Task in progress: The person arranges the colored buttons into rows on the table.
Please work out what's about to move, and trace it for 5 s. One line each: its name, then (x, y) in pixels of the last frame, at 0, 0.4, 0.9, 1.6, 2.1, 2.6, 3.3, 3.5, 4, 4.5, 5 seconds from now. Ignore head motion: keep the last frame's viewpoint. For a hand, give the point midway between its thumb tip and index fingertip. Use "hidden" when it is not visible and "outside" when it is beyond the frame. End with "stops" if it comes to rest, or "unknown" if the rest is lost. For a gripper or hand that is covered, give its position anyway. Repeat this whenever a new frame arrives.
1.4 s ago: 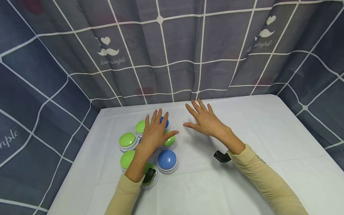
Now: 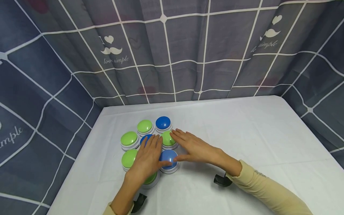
light blue button: (169, 161) (169, 161) (169, 161) (169, 160) (171, 159) (178, 147) (186, 129) (187, 126) stops
left hand: (165, 152) (165, 158) (165, 164) (162, 166) (166, 163) (174, 151) (182, 132) (182, 129) (182, 126) (180, 129) (180, 129)
right hand: (171, 148) (172, 154) (172, 159) (170, 162) (174, 160) (181, 148) (190, 130) (191, 126) (189, 123) (188, 125) (188, 126)

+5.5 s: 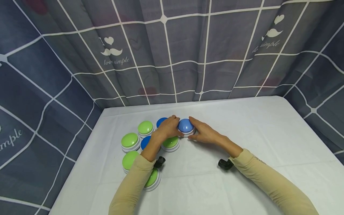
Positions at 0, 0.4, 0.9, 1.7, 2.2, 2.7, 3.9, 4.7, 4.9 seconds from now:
green button: (171, 142) (171, 142) (171, 142) (170, 142) (170, 141) (171, 141) (202, 121) (207, 125) (206, 125)
left hand: (180, 129) (173, 129) (167, 142) (162, 147) (163, 146) (163, 146) (197, 123) (201, 129) (200, 129)
right hand: (188, 128) (184, 127) (174, 138) (172, 143) (171, 143) (172, 142) (207, 121) (211, 126) (210, 126)

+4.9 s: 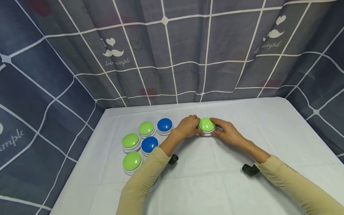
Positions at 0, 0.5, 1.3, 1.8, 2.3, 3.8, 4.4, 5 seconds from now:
dark blue button: (165, 126) (165, 126) (165, 126) (165, 126) (165, 126) (170, 120) (200, 115) (222, 118)
left hand: (201, 130) (201, 129) (198, 126) (173, 121) (160, 129) (166, 123) (195, 117) (218, 120)
right hand: (211, 126) (211, 126) (207, 126) (186, 122) (168, 126) (171, 121) (202, 115) (225, 118)

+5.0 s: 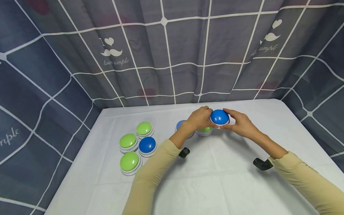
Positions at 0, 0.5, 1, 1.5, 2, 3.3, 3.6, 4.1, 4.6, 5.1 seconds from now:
dark blue button: (219, 118) (226, 123) (224, 125) stops
green button: (145, 178) (145, 178) (145, 178) (145, 178) (145, 178) (145, 178) (145, 178) (145, 178) (143, 177) (157, 159)
left hand: (215, 120) (222, 126) (219, 127) (219, 126) (218, 126) (157, 145) (144, 166) (138, 188) (139, 185) (152, 164)
right hand: (223, 119) (229, 123) (227, 125) (226, 125) (226, 125) (166, 142) (154, 161) (147, 178) (146, 178) (160, 160)

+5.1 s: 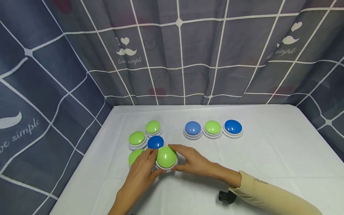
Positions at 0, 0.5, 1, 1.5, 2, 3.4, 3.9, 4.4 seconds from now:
green button: (167, 158) (200, 136) (231, 126) (251, 124) (256, 126) (255, 130) stops
left hand: (160, 163) (195, 139) (226, 127) (247, 125) (252, 129) (246, 127) (234, 122) (206, 123)
right hand: (169, 159) (204, 137) (235, 127) (256, 124) (262, 127) (260, 129) (248, 116) (218, 120)

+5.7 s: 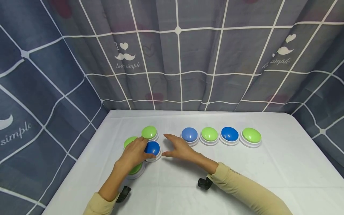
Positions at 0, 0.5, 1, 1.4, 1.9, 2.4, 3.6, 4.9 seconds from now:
dark blue button: (152, 150) (152, 150) (153, 150) (153, 150) (167, 148) (185, 154) (192, 155) (191, 156)
left hand: (150, 150) (150, 153) (148, 155) (150, 153) (164, 151) (183, 156) (190, 156) (125, 171)
right hand: (162, 146) (158, 149) (153, 153) (155, 151) (169, 150) (188, 156) (196, 157) (141, 166)

